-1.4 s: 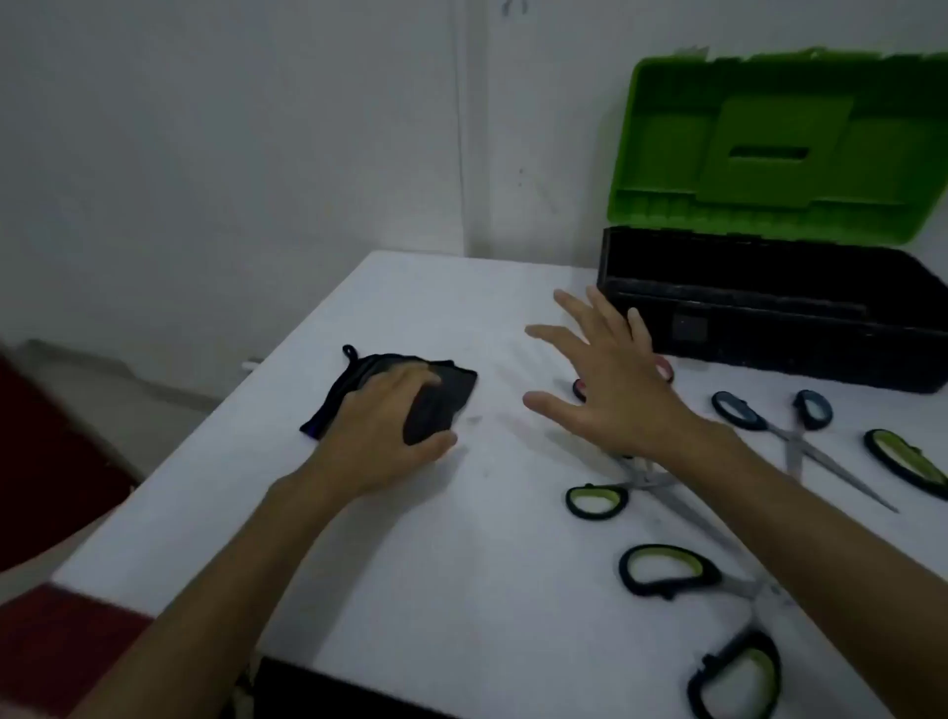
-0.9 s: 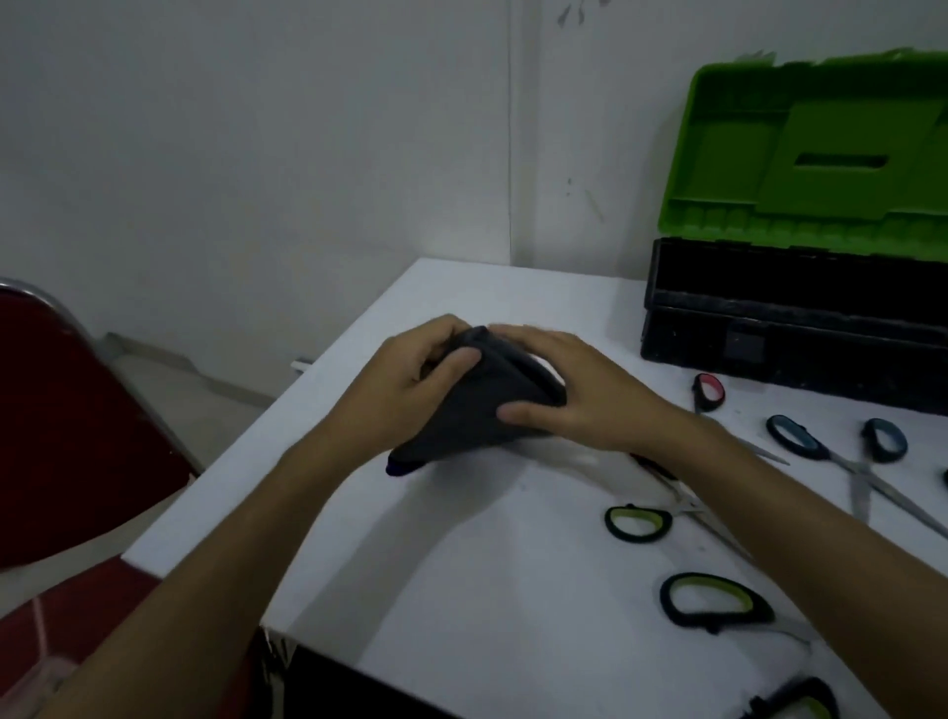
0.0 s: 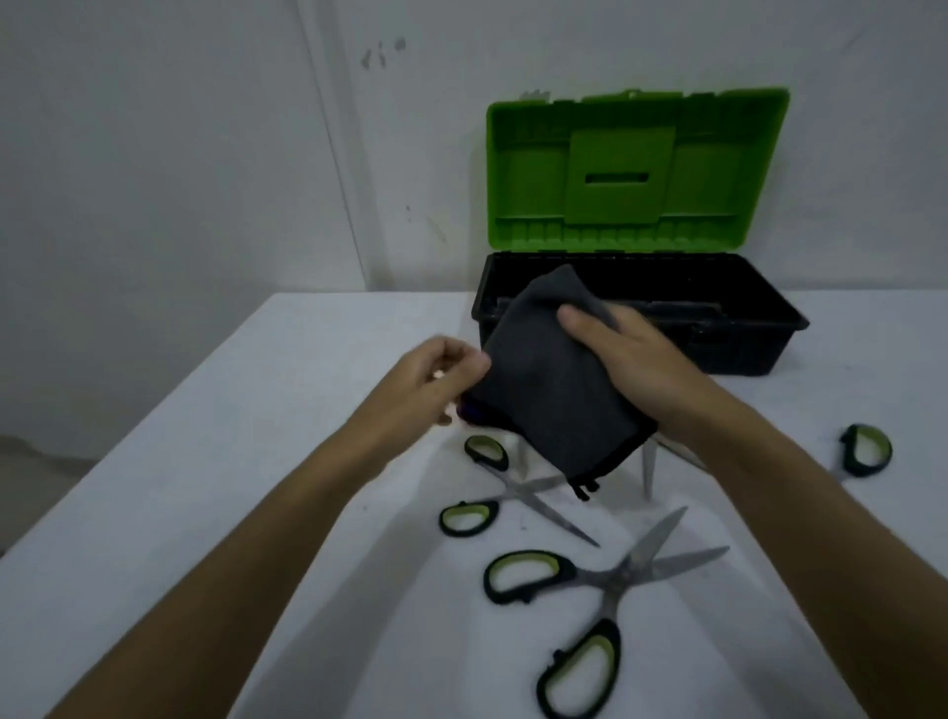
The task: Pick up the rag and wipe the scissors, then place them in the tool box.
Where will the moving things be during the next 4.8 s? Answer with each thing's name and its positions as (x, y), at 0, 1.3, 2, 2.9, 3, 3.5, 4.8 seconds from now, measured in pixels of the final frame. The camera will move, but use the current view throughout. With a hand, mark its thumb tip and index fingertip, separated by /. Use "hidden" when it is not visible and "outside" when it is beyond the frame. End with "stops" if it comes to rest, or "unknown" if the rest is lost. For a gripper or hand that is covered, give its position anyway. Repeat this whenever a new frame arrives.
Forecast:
dark gray rag: (560, 383) (612, 409) (603, 208) (677, 203) (659, 199) (575, 241) (581, 223)
small green-and-black scissors: (518, 492) (460, 455) (529, 262) (539, 269) (532, 266) (501, 259) (498, 256)
left hand: (486, 357)/(485, 365) (471, 457)/(461, 461) (535, 261)/(526, 280) (538, 256)/(532, 282) (535, 257)/(530, 279) (504, 245)/(499, 275) (498, 244)/(494, 274)
right hand: (554, 308)/(536, 322) (573, 328)/(532, 331) (587, 208)/(588, 179) (659, 190)/(656, 162) (634, 192)/(635, 157) (550, 222)/(534, 201) (577, 214)/(556, 179)

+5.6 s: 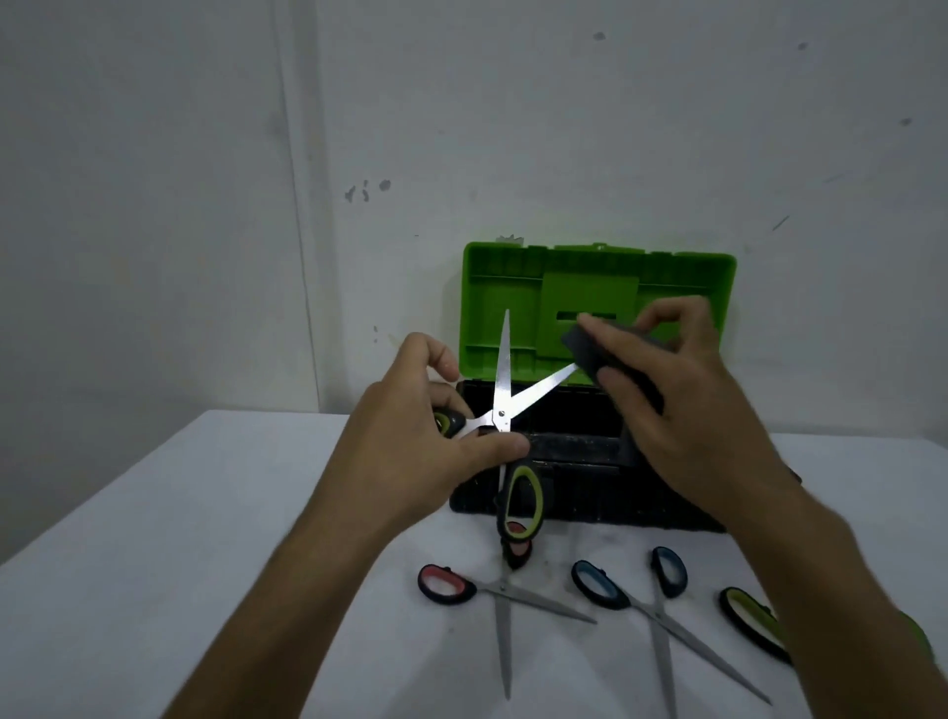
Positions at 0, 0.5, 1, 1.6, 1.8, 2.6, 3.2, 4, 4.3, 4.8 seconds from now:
dark gray rag: (615, 366) (576, 379) (556, 399) (600, 391) (655, 359) (618, 381) (620, 377) (601, 373) (526, 448) (516, 469)
small green-and-black scissors: (501, 415) (514, 435) (509, 437) (533, 447) (527, 444) (466, 390) (480, 399) (454, 377) (445, 386) (438, 397)
left hand: (538, 432)/(460, 377) (542, 460)/(452, 380) (535, 462)/(464, 377) (551, 460)/(534, 449) (551, 448)/(533, 446) (471, 386)/(468, 400) (471, 388)/(478, 423) (441, 361)/(465, 393) (439, 370)/(445, 423) (432, 381)/(436, 432)
right hand: (605, 369)/(588, 307) (564, 383)/(555, 345) (534, 397)/(515, 358) (579, 392)/(563, 356) (635, 350)/(634, 310) (594, 356)/(584, 311) (601, 367)/(590, 326) (583, 365)/(570, 322) (496, 448)/(464, 412) (490, 469)/(455, 421)

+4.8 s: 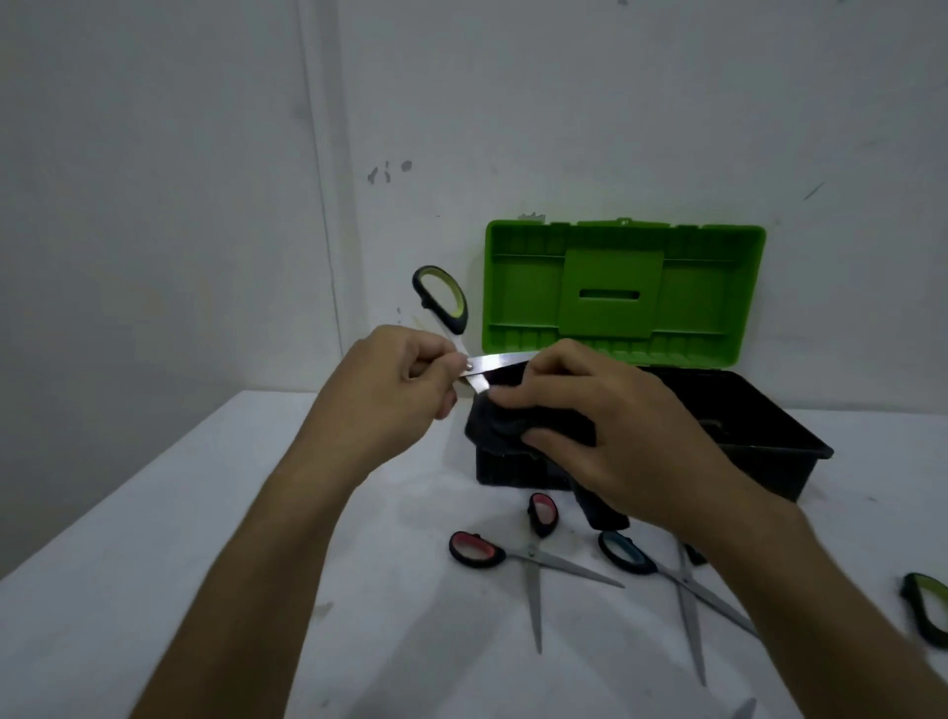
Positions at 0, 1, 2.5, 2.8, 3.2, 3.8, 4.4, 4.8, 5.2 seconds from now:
dark gray rag: (545, 433) (577, 465) (586, 424) (585, 459) (587, 500) (484, 627) stops
small green-and-black scissors: (468, 365) (440, 345) (467, 352) (456, 344) (437, 342) (430, 376) (532, 358) (515, 348) (521, 340)
left hand: (462, 350)/(468, 397) (429, 328)/(449, 359) (455, 336)/(472, 376) (446, 331)/(464, 367) (427, 330)/(445, 362) (432, 383)/(430, 384) (514, 357)/(518, 386) (489, 341)/(518, 383) (487, 364)/(513, 381)
right hand: (520, 433)/(486, 388) (531, 457)/(491, 434) (550, 405)/(512, 363) (547, 439)/(508, 432) (528, 478)/(489, 479) (451, 584)/(417, 543) (547, 387)/(543, 332) (541, 390)/(554, 410) (531, 388)/(541, 421)

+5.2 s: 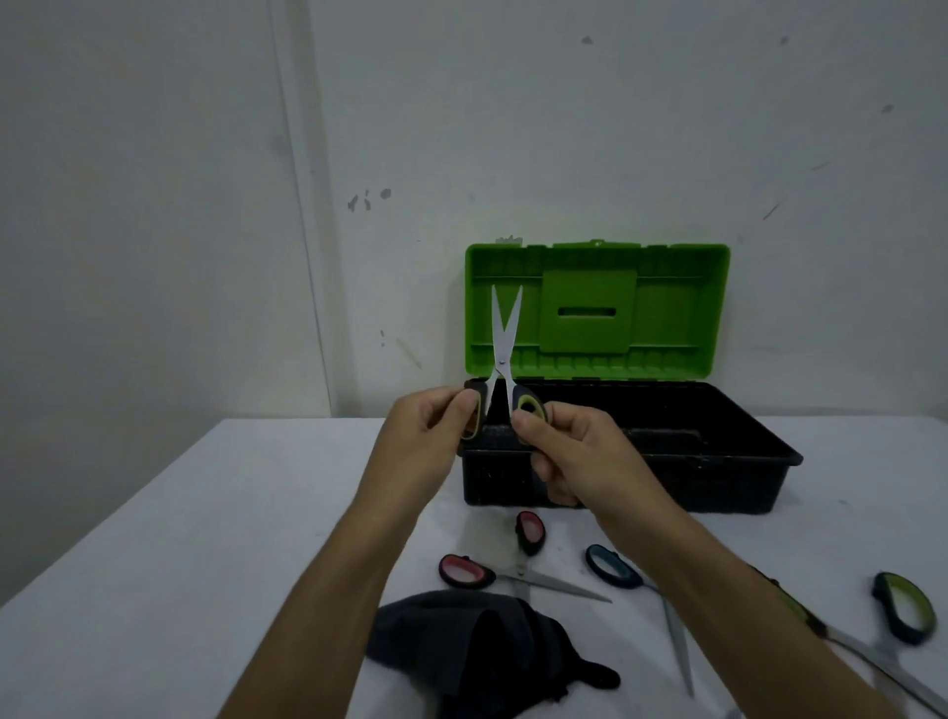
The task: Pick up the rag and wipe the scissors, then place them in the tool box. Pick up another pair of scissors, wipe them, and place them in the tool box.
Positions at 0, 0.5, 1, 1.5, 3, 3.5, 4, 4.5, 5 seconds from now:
dark gray rag: (481, 649) (481, 649) (481, 649) (481, 649) (428, 643) (521, 404) (506, 425) (541, 458) (536, 445)
small green-and-black scissors: (502, 365) (522, 380) (537, 436) (545, 443) hidden hidden hidden hidden hidden
red-and-black scissors: (521, 574) (521, 574) (521, 574) (521, 574) (372, 489) (417, 418) (439, 384) (418, 386) (400, 379)
left hand: (470, 389)/(496, 404) (525, 414)/(528, 410) (506, 432)/(508, 421) (506, 472)/(507, 461) (362, 497)/(378, 489) (406, 420)/(419, 430) (424, 398)/(447, 415) (396, 392)/(420, 407) (385, 382)/(407, 399)
right hand: (514, 411)/(525, 442) (554, 392)/(557, 406) (562, 431)/(573, 442) (552, 410)/(565, 426) (409, 656)/(386, 591) (517, 399)/(478, 358) (477, 431)/(456, 397) (496, 440)/(476, 424) (502, 440)/(469, 405)

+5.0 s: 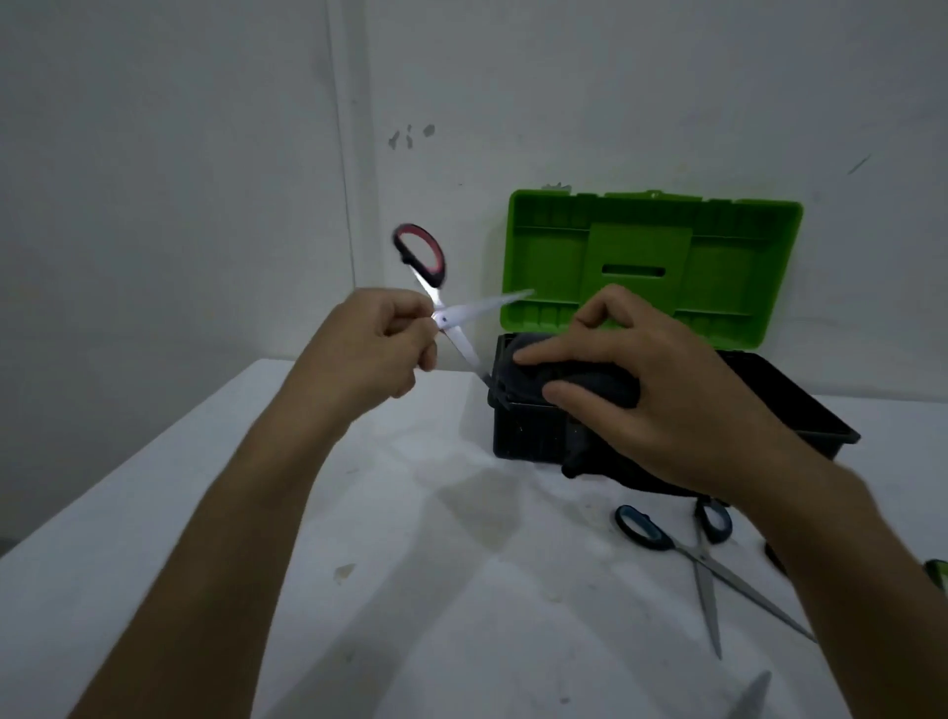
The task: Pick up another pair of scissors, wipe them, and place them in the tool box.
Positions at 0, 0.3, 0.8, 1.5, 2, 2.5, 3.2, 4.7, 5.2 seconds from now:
dark gray rag: (581, 397) (565, 399) (572, 400) (606, 404) (606, 404) (623, 414) (618, 334) (594, 346) (584, 349)
red-and-black scissors: (443, 319) (493, 346) (494, 331) (458, 289) (463, 288) (494, 310) (527, 325) (527, 338) (520, 329)
left hand: (427, 322)/(448, 341) (475, 349)/(491, 371) (475, 335)/(488, 362) (445, 292)/(468, 305) (451, 294)/(473, 300) (480, 317)/(499, 328) (512, 327)/(517, 357) (509, 334)/(538, 342) (501, 328)/(532, 339)
right hand: (550, 386)/(516, 348) (535, 395)/(499, 359) (542, 380)/(508, 321) (568, 390)/(529, 357) (571, 387)/(532, 351) (578, 371)/(543, 340) (602, 324)/(587, 278) (586, 340)/(582, 287) (578, 350)/(570, 293)

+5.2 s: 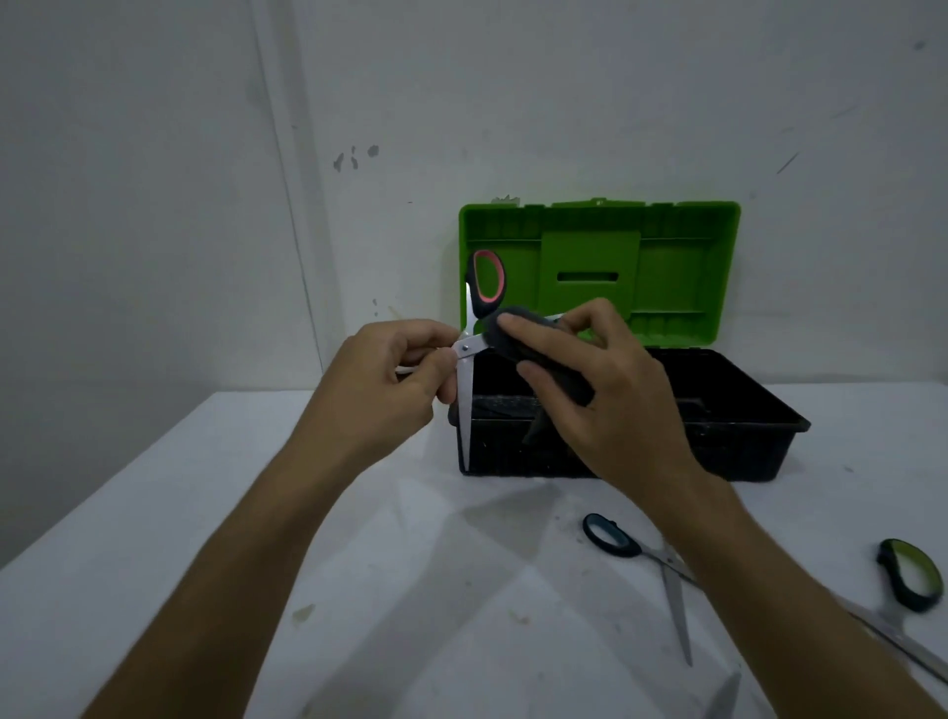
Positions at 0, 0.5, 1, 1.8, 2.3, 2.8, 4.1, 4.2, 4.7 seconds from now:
dark gray rag: (541, 359) (544, 364) (622, 324) (604, 338) (556, 380) (582, 338) (571, 350) (602, 336) (607, 326)
red-and-black scissors: (465, 347) (461, 350) (458, 354) (467, 373) (481, 379) (478, 353) (519, 387) (519, 394) (502, 378)
left hand: (446, 347)/(477, 356) (442, 348)/(472, 359) (437, 357)/(417, 352) (471, 371)/(455, 397) (481, 372)/(471, 393) (500, 393)/(477, 403) (532, 434)/(516, 414) (528, 437)/(513, 416) (514, 380)/(494, 407)
right hand: (524, 363)/(512, 307) (525, 364)/(506, 314) (586, 313)/(577, 264) (580, 325)/(573, 283) (534, 378)/(517, 332) (577, 326)/(560, 258) (564, 338)/(547, 304) (595, 320)/(584, 285) (598, 313)/(609, 249)

